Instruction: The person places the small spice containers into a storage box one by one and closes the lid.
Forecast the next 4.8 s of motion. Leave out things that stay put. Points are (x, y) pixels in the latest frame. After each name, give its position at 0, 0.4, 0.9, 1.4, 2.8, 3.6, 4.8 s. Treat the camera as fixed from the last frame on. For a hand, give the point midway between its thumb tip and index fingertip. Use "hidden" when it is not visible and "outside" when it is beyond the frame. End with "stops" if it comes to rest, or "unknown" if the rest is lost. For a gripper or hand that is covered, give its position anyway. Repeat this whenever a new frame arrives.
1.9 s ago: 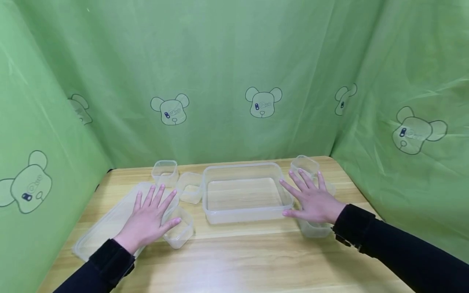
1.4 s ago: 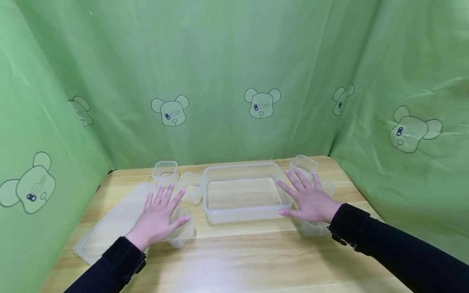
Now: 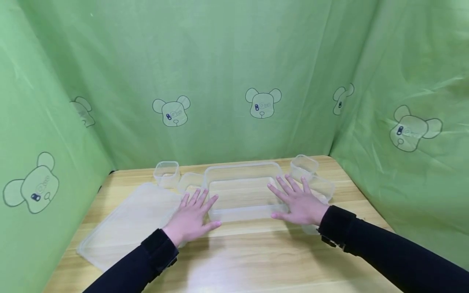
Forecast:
left hand: (231, 207) (234, 208) (240, 209) (242, 210) (239, 212) (236, 214) (234, 222)

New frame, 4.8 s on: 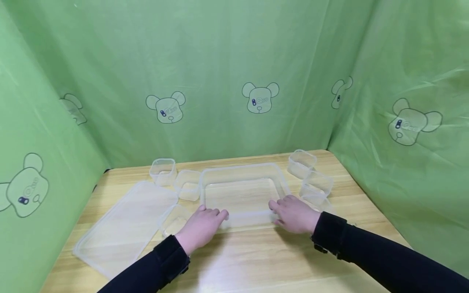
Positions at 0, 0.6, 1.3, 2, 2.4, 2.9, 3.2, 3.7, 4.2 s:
right hand: (286, 216) (284, 216) (297, 198) (314, 202) (314, 209) (313, 211) (314, 212) (319, 223) (321, 222)

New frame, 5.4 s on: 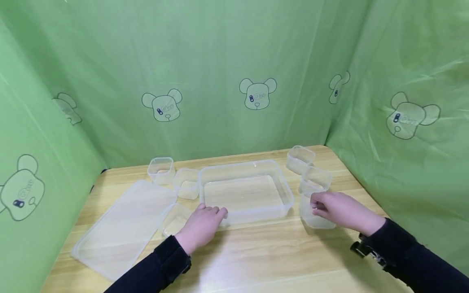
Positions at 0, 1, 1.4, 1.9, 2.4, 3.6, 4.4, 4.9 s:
small clear spice container: (317, 211) (310, 179) (297, 167) (282, 165) (271, 166) (266, 178) stops
right hand: (324, 210) (316, 179) (305, 168) (290, 168) (278, 170) (273, 182) stops

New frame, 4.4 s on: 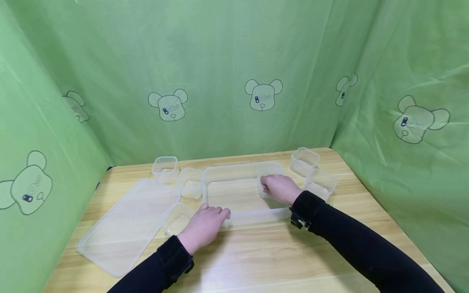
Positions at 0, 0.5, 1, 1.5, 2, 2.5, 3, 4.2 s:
right hand: (277, 188) (277, 186) (277, 185) (277, 185) (277, 186) (276, 185) (277, 180) (313, 175)

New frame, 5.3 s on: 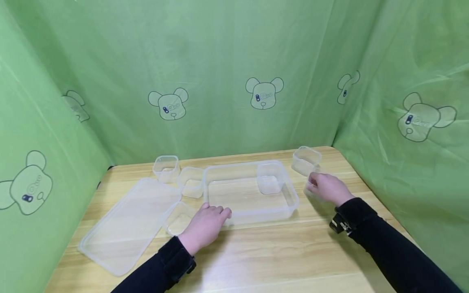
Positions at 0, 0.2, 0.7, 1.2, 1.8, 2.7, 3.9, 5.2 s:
small clear spice container: (321, 186) (320, 185) (320, 186) (319, 186) (321, 181) (322, 167) (281, 160) (249, 173)
right hand: (319, 185) (319, 186) (321, 186) (323, 186) (326, 177) (324, 164) (287, 160) (258, 176)

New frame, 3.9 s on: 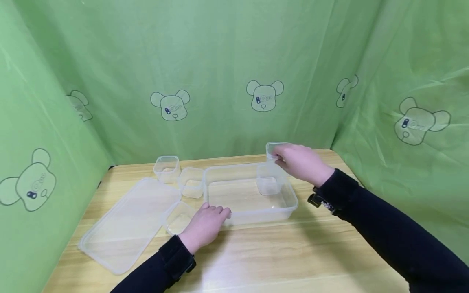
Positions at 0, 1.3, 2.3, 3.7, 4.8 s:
small clear spice container: (281, 160) (249, 173) (248, 184) stops
right hand: (286, 161) (258, 177) (255, 187) stops

